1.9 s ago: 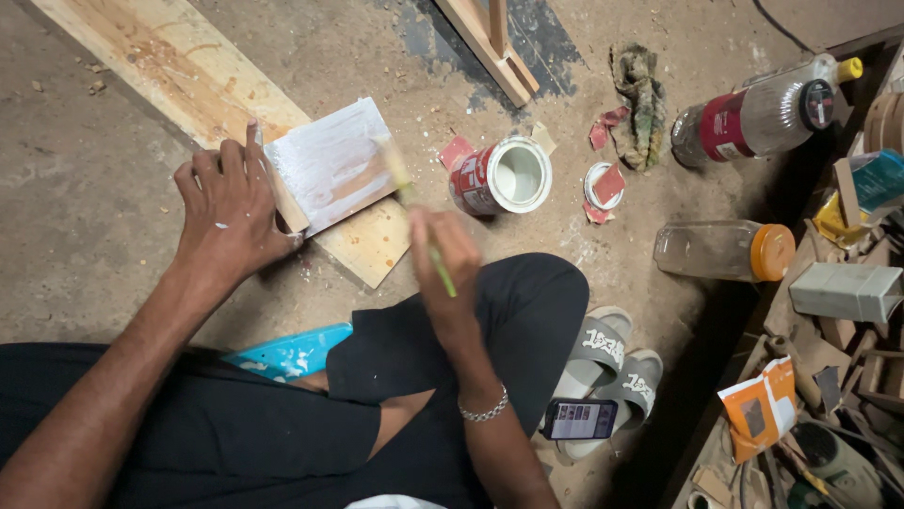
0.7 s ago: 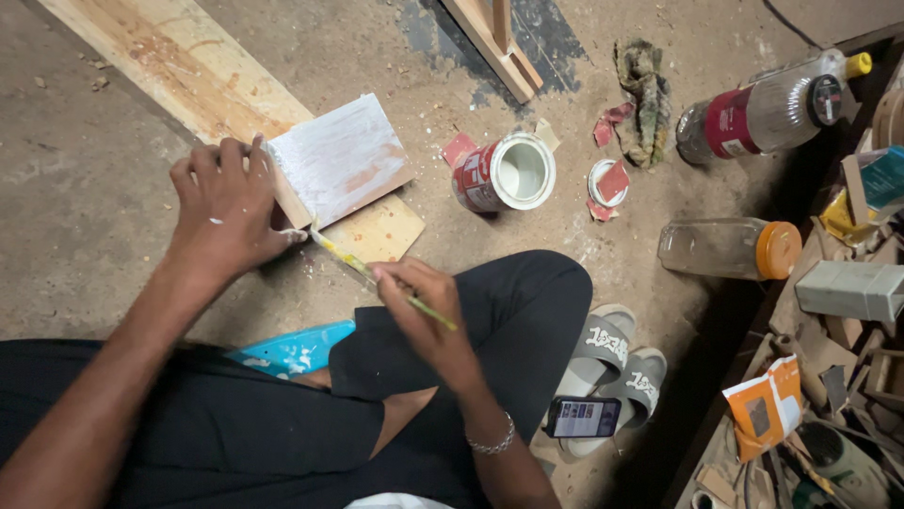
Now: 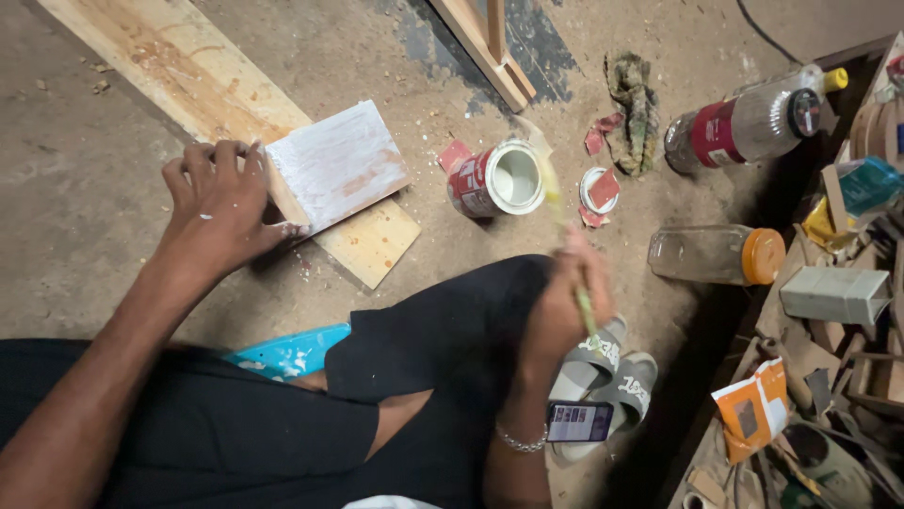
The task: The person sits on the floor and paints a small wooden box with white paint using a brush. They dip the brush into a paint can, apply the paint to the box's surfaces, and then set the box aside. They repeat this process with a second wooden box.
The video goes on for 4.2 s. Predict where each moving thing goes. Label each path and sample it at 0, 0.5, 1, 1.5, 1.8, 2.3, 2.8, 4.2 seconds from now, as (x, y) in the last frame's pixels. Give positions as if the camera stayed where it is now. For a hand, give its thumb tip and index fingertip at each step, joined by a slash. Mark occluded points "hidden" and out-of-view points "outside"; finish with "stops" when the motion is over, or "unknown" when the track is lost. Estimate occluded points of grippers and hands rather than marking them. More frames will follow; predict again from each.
yellow-green paintbrush: (564, 233) (555, 224) (592, 238) (451, 240) (383, 284) (417, 256) (465, 231) (394, 234)
right hand: (560, 246)/(555, 234) (559, 212)/(550, 218) (625, 241)/(597, 235) (437, 240)/(437, 233) (380, 276)/(379, 273) (414, 252)/(416, 251) (457, 229)/(454, 228) (391, 227)/(394, 228)

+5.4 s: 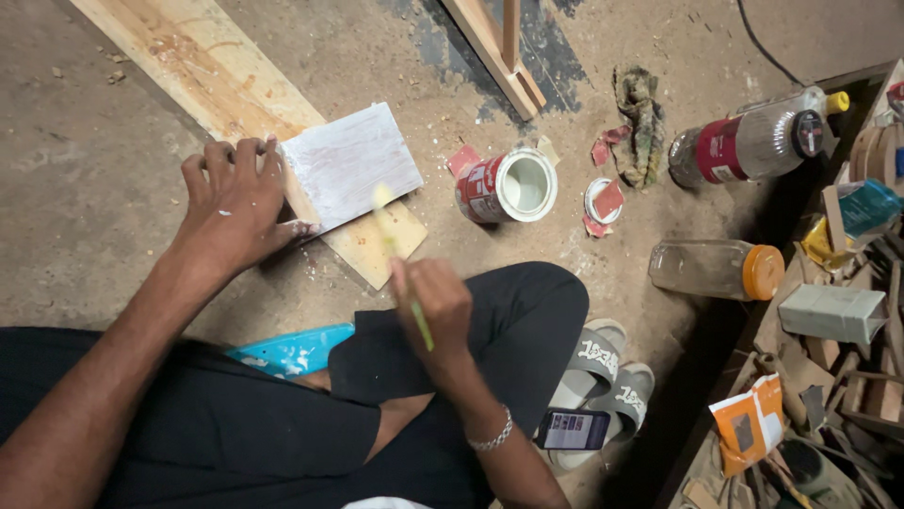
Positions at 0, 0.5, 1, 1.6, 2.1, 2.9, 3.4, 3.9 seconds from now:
yellow-green paintbrush: (405, 270) (457, 247) (429, 235) (420, 203) (395, 195) (402, 180) (405, 162) (421, 153)
right hand: (399, 266)/(411, 283) (451, 246)/(451, 249) (441, 228)/(433, 232) (427, 194)/(422, 207) (399, 179)/(392, 190) (394, 182)/(394, 176) (394, 158)/(394, 151) (415, 148)/(413, 148)

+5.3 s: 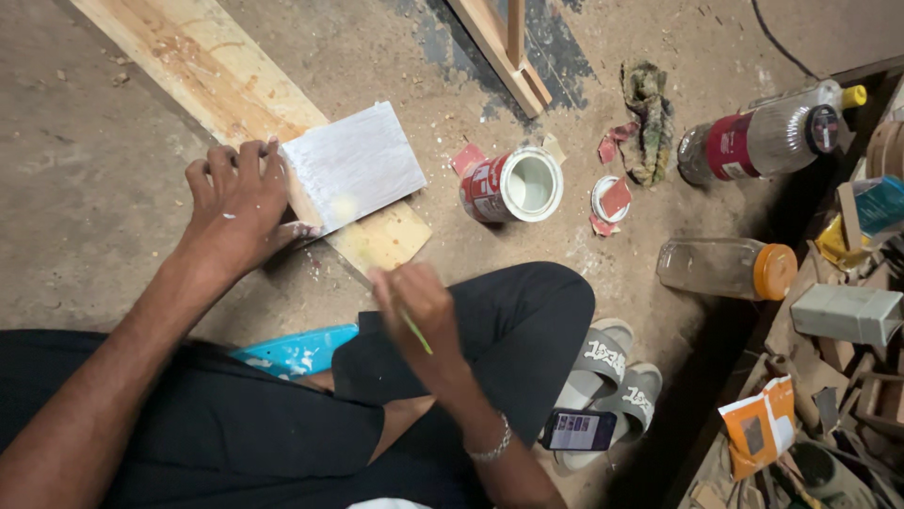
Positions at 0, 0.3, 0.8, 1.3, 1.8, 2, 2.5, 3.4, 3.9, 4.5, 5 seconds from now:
small white-painted wooden box: (352, 170) (352, 170) (351, 170) (352, 171) (353, 171) (352, 170) (352, 170) (350, 169) (350, 170) (314, 138) (310, 147)
yellow-green paintbrush: (386, 283) (442, 255) (382, 290) (376, 290) (415, 252) (401, 252) (380, 235) (402, 192) (410, 186) (628, 249) (589, 222)
left hand: (302, 231)/(269, 145) (305, 232)/(270, 145) (302, 234)/(270, 146) (304, 235)/(271, 146) (304, 234)/(271, 145) (303, 234)/(270, 146) (303, 234)/(269, 144) (305, 234)/(270, 146) (314, 241)/(271, 147) (321, 209)/(230, 159) (267, 202)/(241, 180)
right hand: (378, 274)/(388, 283) (441, 253)/(442, 265) (386, 288)/(383, 282) (381, 283)/(387, 285) (413, 254)/(412, 250) (403, 237)/(399, 245) (383, 221)/(381, 224) (393, 194)/(394, 184) (400, 190)/(400, 181) (639, 229)/(614, 226) (597, 209)/(586, 216)

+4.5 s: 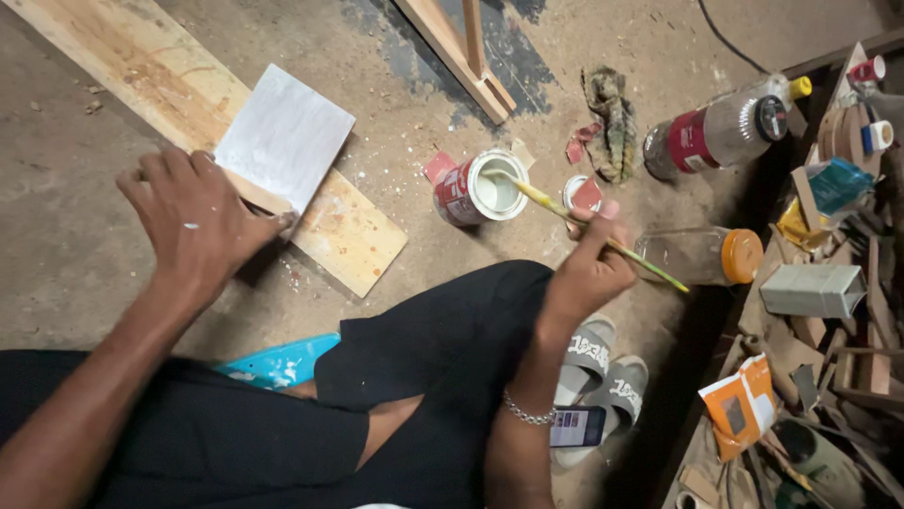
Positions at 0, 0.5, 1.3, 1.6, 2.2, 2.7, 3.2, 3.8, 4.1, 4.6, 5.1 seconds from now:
small white-painted wooden box: (281, 146) (278, 154) (257, 149) stops
yellow-green paintbrush: (588, 230) (551, 210) (448, 266) (382, 261) (378, 258) (373, 263) (345, 274) (328, 289) (379, 265) (386, 262) (366, 272)
left hand: (292, 214)/(199, 168) (238, 209)/(211, 189) (265, 204)/(252, 200) (256, 202)/(245, 197) stops
right hand: (596, 210)/(573, 210) (557, 197)/(548, 204) (450, 256)/(442, 248) (377, 262)/(381, 249) (367, 262)/(367, 247) (362, 264)/(363, 247) (339, 276)/(340, 263) (329, 297)/(328, 282) (370, 278)/(371, 265) (377, 272)/(380, 257) (365, 284)/(360, 270)

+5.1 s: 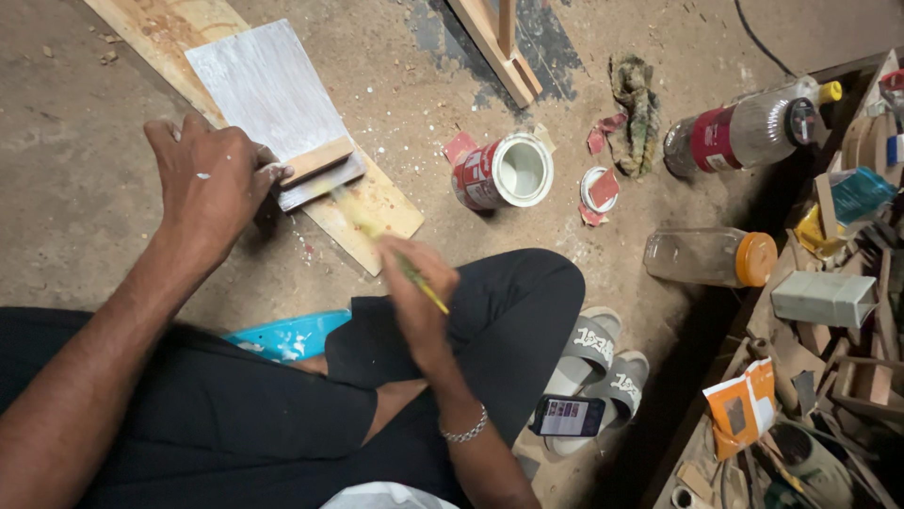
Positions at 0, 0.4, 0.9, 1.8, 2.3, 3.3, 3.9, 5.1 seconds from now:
small white-painted wooden box: (274, 113) (275, 112) (277, 114) (277, 115) (277, 115) (274, 114) (274, 113) (285, 134)
yellow-green paintbrush: (387, 247) (350, 263) (351, 272) (437, 224) (418, 220) (378, 254) (355, 271) (571, 219)
left hand: (273, 171)/(262, 166) (273, 174)/(264, 168) (273, 173)/(268, 170) (270, 175)/(261, 171) (273, 176)/(266, 172) (276, 175)/(271, 168) (293, 183)/(272, 170) (328, 187)/(349, 125)
right hand: (385, 259)/(381, 245) (357, 265)/(354, 250) (349, 273)/(351, 263) (428, 224)/(433, 214) (417, 221)/(423, 213) (371, 257)/(371, 243) (352, 269)/(351, 255) (576, 203)/(568, 206)

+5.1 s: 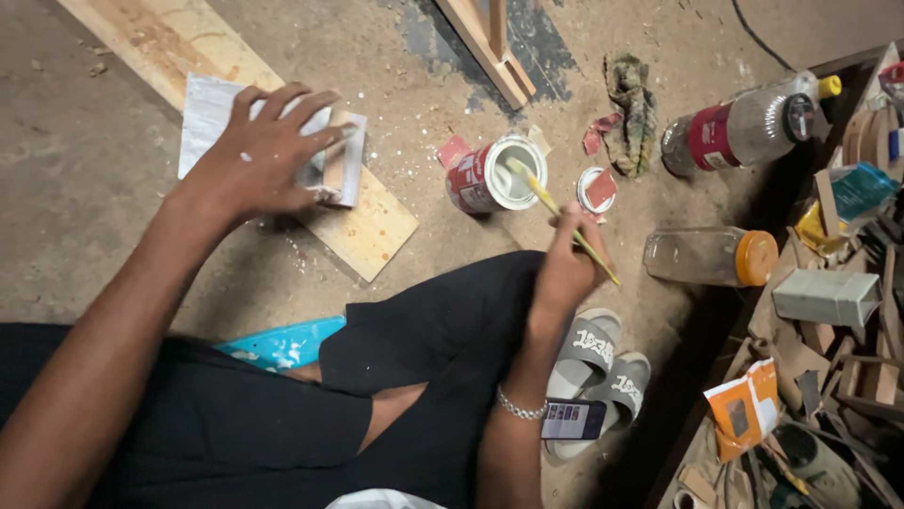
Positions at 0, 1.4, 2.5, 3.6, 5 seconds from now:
small white-painted wooden box: (271, 141) (262, 157) stops
yellow-green paintbrush: (565, 222) (414, 239) (333, 292) (336, 283) (438, 224)
left hand: (317, 195)/(337, 131) (318, 159)/(324, 130) (320, 158)/(321, 133) (312, 156)/(319, 135) (336, 185)/(326, 128)
right hand: (569, 206)/(562, 208) (415, 233)/(414, 223) (329, 286)/(324, 276) (317, 279)/(319, 272) (436, 219)/(440, 206)

